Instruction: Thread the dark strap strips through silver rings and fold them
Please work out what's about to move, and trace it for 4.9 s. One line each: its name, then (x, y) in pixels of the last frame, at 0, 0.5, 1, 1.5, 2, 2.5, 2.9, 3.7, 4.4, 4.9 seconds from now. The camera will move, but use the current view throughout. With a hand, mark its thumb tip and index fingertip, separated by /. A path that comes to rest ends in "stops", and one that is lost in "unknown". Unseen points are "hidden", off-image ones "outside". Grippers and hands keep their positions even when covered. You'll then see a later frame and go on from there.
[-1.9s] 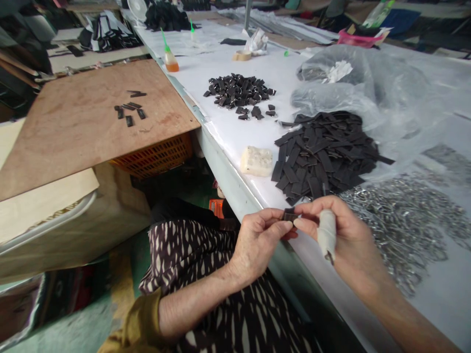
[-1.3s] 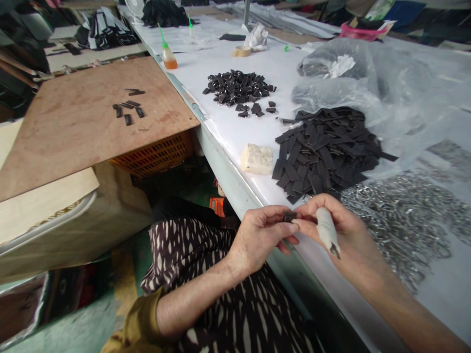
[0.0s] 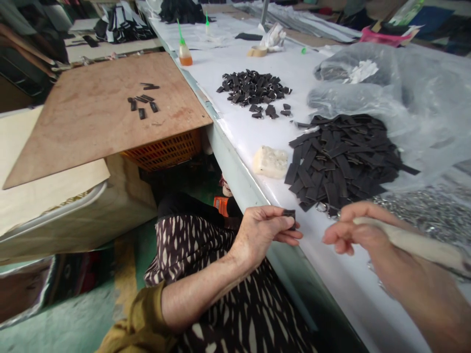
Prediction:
white-handled awl: (408, 242) (379, 180) (315, 149) (297, 145) (297, 147) (339, 160) (375, 208) (362, 212) hidden hidden
folded dark strap with silver ring: (289, 215) (271, 202) (256, 190) (258, 192) (257, 193) (258, 193) (273, 202) (275, 204) (272, 205) (279, 213)
left hand: (300, 219)/(297, 223) (279, 203)/(278, 207) (260, 191)/(262, 198) (262, 194)/(263, 199) (262, 194)/(262, 200) (263, 197)/(265, 203) (279, 208)/(280, 212) (280, 206)/(282, 214) (278, 207)/(279, 216) (283, 214)/(280, 221)
right hand: (342, 219)/(338, 229) (317, 169)/(317, 172) (284, 150)/(288, 159) (273, 152)/(278, 158) (274, 154)/(278, 160) (304, 159)/(307, 166) (327, 197)/(328, 199) (316, 202)/(315, 206) unknown

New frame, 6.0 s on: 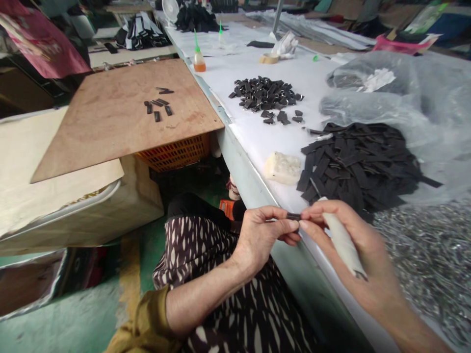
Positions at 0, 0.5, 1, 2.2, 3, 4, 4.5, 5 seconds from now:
white-handled awl: (339, 238) (346, 239) (341, 236) hidden (347, 205) (428, 272) (370, 257) (359, 259)
folded dark strap with silver ring: (294, 217) (295, 224) (295, 227) hidden (247, 116) stops
dark strap strip: hidden hidden hidden hidden hidden (316, 225) (335, 244) (335, 245)
left hand: (302, 222)/(295, 223) (304, 230)/(295, 230) (301, 224)/(294, 225) (285, 113)/(277, 104) (326, 218)/(328, 224) (322, 221)/(325, 233) (345, 244)/(346, 255) (346, 252)/(349, 252)

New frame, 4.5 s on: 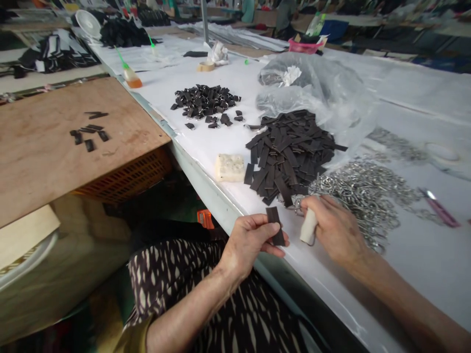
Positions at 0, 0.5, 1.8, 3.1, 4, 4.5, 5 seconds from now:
white-handled awl: (309, 225) (301, 230) (326, 245) (323, 268) (277, 257) (276, 257) (283, 236)
dark strap strip: (275, 226) (276, 227) (296, 239) (289, 241) (244, 219) (247, 219) (253, 218)
silver ring: hidden hidden hidden (293, 218) (242, 214) (249, 223) (253, 224)
left hand: (281, 224)/(286, 232) (283, 230)/(288, 229) (305, 237)/(313, 247) (296, 241)/(292, 214) (249, 225)/(251, 214) (248, 215)/(247, 220) (258, 223)/(263, 223)
right hand: (314, 213)/(304, 214) (302, 217)/(292, 218) (325, 223)/(317, 227) (310, 242)/(302, 246) (270, 237)/(261, 244) (263, 237)/(261, 243) (261, 222)/(268, 222)

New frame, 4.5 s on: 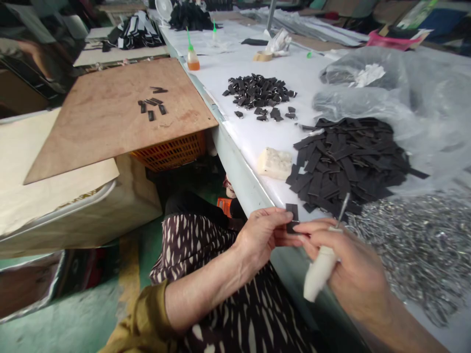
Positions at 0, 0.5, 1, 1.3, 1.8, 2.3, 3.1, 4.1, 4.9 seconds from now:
white-handled awl: (322, 265) (336, 247) (337, 240) (337, 235) (325, 232) (322, 233) (413, 208) (314, 152) (314, 149)
dark strap strip: (292, 218) (301, 218) (302, 219) (300, 217) (291, 215) (290, 216) (273, 202) (262, 173) (263, 171)
left hand: (295, 214)/(291, 219) (309, 225)/(311, 227) (307, 225)/(312, 229) (308, 227)/(304, 224) (304, 223)/(304, 224) (301, 220)/(302, 226) (281, 204)/(280, 208) (265, 172)/(267, 177) (269, 169)/(269, 178)
right hand: (307, 240)/(308, 245) (311, 225)/(318, 227) (310, 223)/(319, 224) (308, 220)/(319, 222) (298, 217)/(308, 221) (298, 218)/(307, 222) (358, 194)/(346, 192) (285, 151)/(289, 158) (284, 149)/(288, 160)

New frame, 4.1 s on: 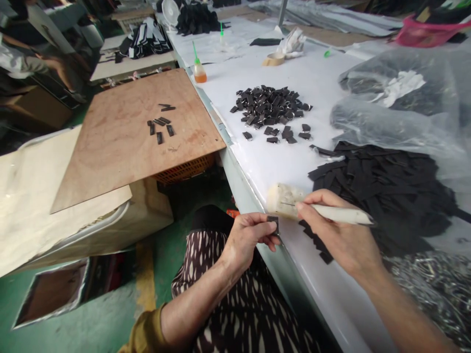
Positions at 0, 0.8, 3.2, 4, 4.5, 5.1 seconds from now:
white-handled awl: (335, 213) (335, 210) (411, 301) (339, 271) (351, 268) (351, 274)
dark strap strip: (273, 224) (274, 223) (291, 242) (288, 244) (293, 243) (294, 247)
left hand: (277, 225)/(279, 230) (281, 223)/(282, 230) (299, 245)/(296, 255) (292, 252)/(286, 225) (296, 249)/(294, 229) (302, 252)/(304, 254)
right hand: (299, 205)/(304, 211) (299, 202)/(303, 213) (361, 282)/(373, 276) (299, 246)/(303, 241) (306, 241)/(314, 238) (304, 245)/(310, 245)

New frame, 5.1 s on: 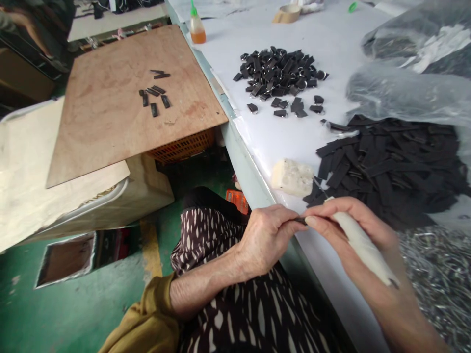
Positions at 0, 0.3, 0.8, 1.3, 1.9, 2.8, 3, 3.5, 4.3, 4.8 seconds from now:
white-handled awl: (361, 244) (362, 241) (363, 244) (351, 247) (333, 249) (329, 242) (333, 241) (324, 239) (333, 241) (345, 236)
dark strap strip: (300, 220) (302, 221) (301, 220) (298, 218) (301, 223) (295, 210) (295, 211) (291, 207) (294, 215) (295, 209)
silver ring: hidden hidden hidden hidden hidden (294, 218) (296, 219) (283, 206) (293, 211) (300, 214)
left hand: (309, 224)/(308, 227) (306, 224)/(309, 231) (306, 226)/(309, 229) (304, 223)/(307, 227) (305, 218)/(305, 230) (294, 208)/(295, 217) (292, 206)/(292, 215) (301, 212)/(296, 208) (297, 210)/(290, 209) (302, 217)/(293, 212)
right hand: (312, 218)/(318, 218) (311, 218)/(318, 218) (311, 217)/(319, 218) (310, 220)/(315, 218) (310, 223)/(311, 226) (298, 223)/(308, 219) (299, 223)/(311, 219) (298, 223)/(306, 222) (300, 220)/(306, 216) (305, 217)/(315, 214)

